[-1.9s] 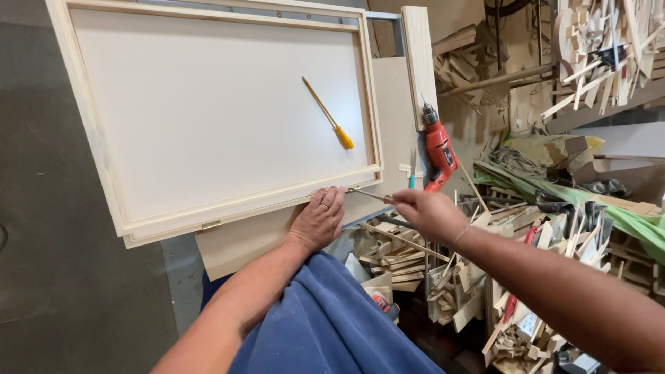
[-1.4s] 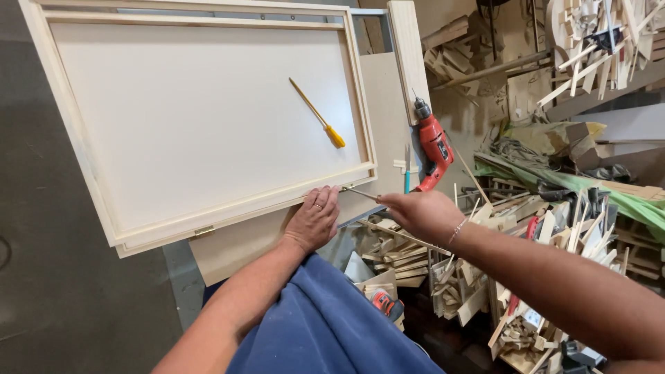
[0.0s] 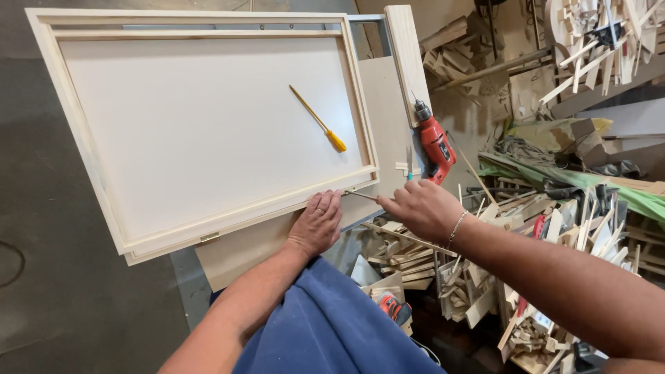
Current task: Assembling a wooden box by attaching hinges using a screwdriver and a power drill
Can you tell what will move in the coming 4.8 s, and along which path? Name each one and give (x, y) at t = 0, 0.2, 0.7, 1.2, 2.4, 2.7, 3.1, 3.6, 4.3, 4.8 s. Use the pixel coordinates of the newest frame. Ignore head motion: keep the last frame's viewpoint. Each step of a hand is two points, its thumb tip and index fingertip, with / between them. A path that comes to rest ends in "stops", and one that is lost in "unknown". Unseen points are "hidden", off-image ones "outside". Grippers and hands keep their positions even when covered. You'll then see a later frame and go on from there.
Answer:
brown-handled screwdriver: (374, 198) (380, 202) (380, 202) (374, 199) (374, 195) (381, 193) (403, 194) (392, 170) (382, 155) (382, 155)
left hand: (340, 229)/(340, 207) (341, 228)/(340, 207) (341, 226)/(339, 206) (340, 227)/(338, 206) (341, 223)/(339, 207) (342, 223)/(340, 206) (342, 225)/(344, 205) (343, 200)/(348, 190) (354, 193)/(347, 196) (348, 202)/(345, 203)
right hand: (398, 214)/(386, 202) (385, 204)/(388, 204) (390, 204)/(386, 197) (395, 207)/(385, 202) (394, 201)/(380, 193) (393, 198)/(382, 188) (422, 212)/(416, 193) (399, 196)/(405, 177) (383, 200)/(382, 183) (358, 202)/(357, 199)

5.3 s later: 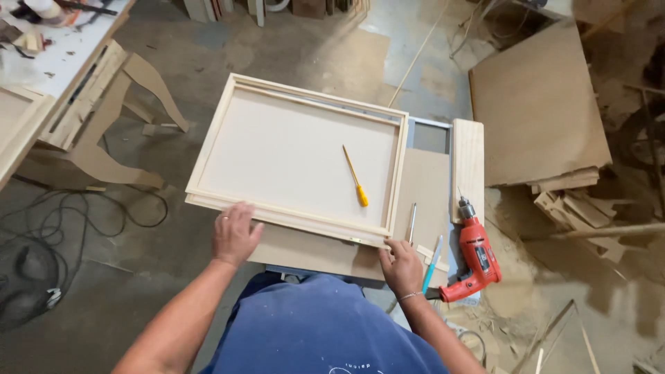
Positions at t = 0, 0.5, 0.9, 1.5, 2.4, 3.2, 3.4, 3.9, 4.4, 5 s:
brown-handled screwdriver: (412, 226) (412, 226) (412, 226) (412, 226) (424, 210) hidden hidden hidden (371, 185) (371, 185)
open wooden lid frame: (302, 154) (308, 159) (303, 165) (321, 157) (326, 142) (330, 144) (331, 144) (333, 146) (334, 147) (332, 153)
shallow wooden box with white panel and hinges: (301, 161) (301, 161) (297, 168) (312, 157) (324, 143) (327, 142) (328, 141) (329, 141) (327, 142) (325, 144)
left hand: (259, 226)/(252, 208) (195, 191)/(189, 193) (193, 187)/(191, 185) (210, 176)/(210, 172) (224, 166)/(223, 163) (233, 162)/(229, 160) (228, 162)/(229, 159) (231, 169)/(228, 166) (227, 173)/(226, 172) (224, 180)/(224, 177)
right hand: (381, 250)/(384, 244) (368, 257)/(372, 265) (379, 254)/(391, 256) (395, 230)/(406, 234) (415, 231)/(431, 228) (410, 187)/(420, 191) (411, 189)/(421, 192) (409, 197)/(418, 201) (409, 202)/(416, 207) (410, 208)/(417, 212)

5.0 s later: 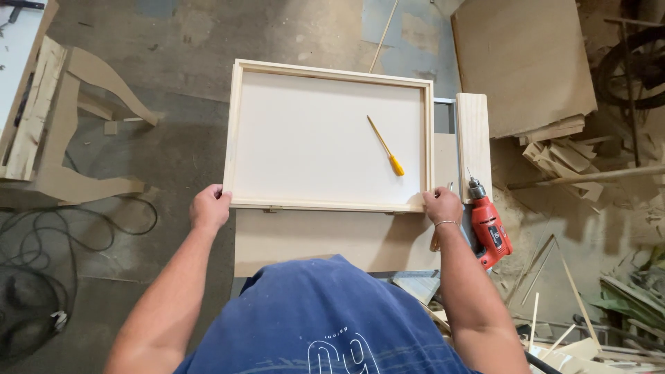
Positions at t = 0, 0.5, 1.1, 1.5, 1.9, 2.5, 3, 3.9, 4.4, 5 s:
open wooden lid frame: (330, 137) (333, 143) (318, 224) (315, 200) (321, 157) (324, 141) stops
left hand: (230, 194)/(227, 189) (227, 202)/(224, 197) (161, 143)/(186, 133) (152, 209)/(162, 163) (198, 188)/(189, 157) (232, 170)/(222, 160) (231, 203)/(224, 198) (228, 222)/(220, 209) stops
right hand: (425, 194)/(431, 196) (431, 186)/(436, 198) (463, 166)/(457, 152) (501, 237)/(486, 192) (446, 207)/(454, 190) (423, 179)/(434, 174) (427, 202)/(433, 204) (431, 214)/(431, 213) stops

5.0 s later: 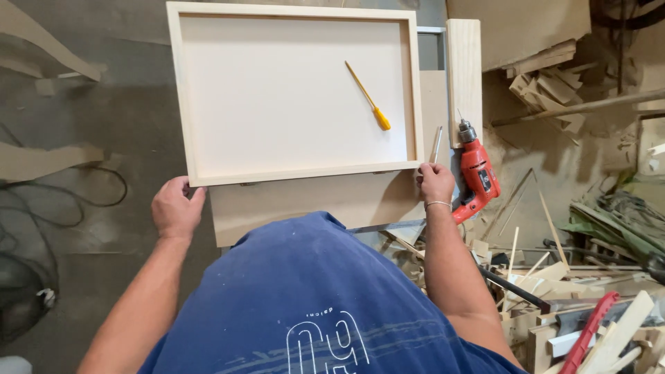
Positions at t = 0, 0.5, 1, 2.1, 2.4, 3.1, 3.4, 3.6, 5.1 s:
yellow screwdriver: (370, 100) (370, 100) (370, 100) (370, 100) (370, 100) (370, 100) (370, 100) (370, 100) (433, 160)
left hand: (201, 191)/(192, 182) (202, 191)/(192, 184) (202, 191)/(192, 185) (166, 171)/(170, 164) (152, 99)/(155, 85) (170, 43)/(170, 23) (175, 52)/(171, 31) (175, 69)/(173, 51) (191, 136)/(188, 145)
right hand: (423, 168)/(421, 168) (423, 168)/(423, 168) (422, 166)/(423, 166) (364, 186)/(370, 193) (336, 219)/(341, 223) (325, 254)/(326, 260) (323, 247)/(328, 250) (337, 233)/(341, 237) (415, 175)/(419, 181)

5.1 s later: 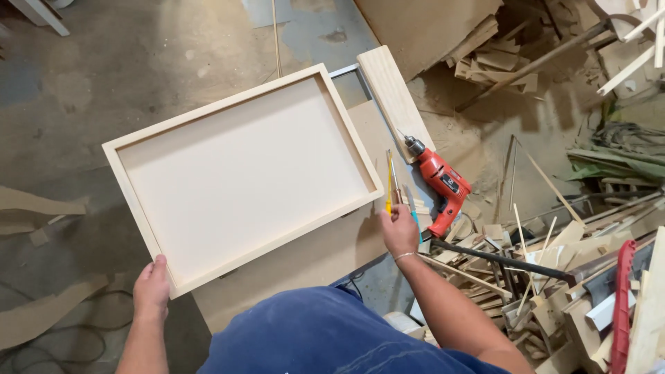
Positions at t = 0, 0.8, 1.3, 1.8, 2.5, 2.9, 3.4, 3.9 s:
yellow screwdriver: (390, 191) (384, 209) stops
open wooden lid frame: (247, 179) (258, 190) (275, 166) (278, 113) (230, 249) (239, 250) (210, 251) (196, 237)
shallow wooden box with white panel and hinges: (247, 181) (257, 193) (275, 169) (280, 113) (225, 243) (230, 244) (210, 248) (197, 235)
left hand: (160, 255)/(163, 261) (190, 284)/(193, 291) (189, 294)/(199, 303) (169, 306)/(178, 300) (9, 317)/(8, 280) (50, 277)/(31, 254) (6, 264)/(20, 273) (12, 269)/(16, 295)
right hand: (380, 210)/(388, 213) (315, 225)/(319, 229) (310, 180)/(329, 184) (249, 158)/(277, 133) (187, 298)/(170, 271) (186, 303)/(147, 264) outside (419, 277)/(413, 253)

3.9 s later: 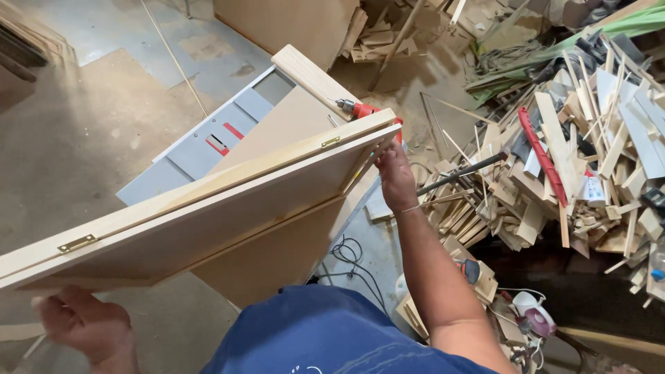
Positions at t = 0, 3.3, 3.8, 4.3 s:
open wooden lid frame: (208, 221) (303, 160) (257, 192) (227, 213)
shallow wooden box with white panel and hinges: (208, 218) (301, 156) (255, 188) (225, 208)
right hand: (388, 150)/(377, 140) (364, 147)/(357, 128) (397, 116)/(387, 102) (359, 165)/(353, 134)

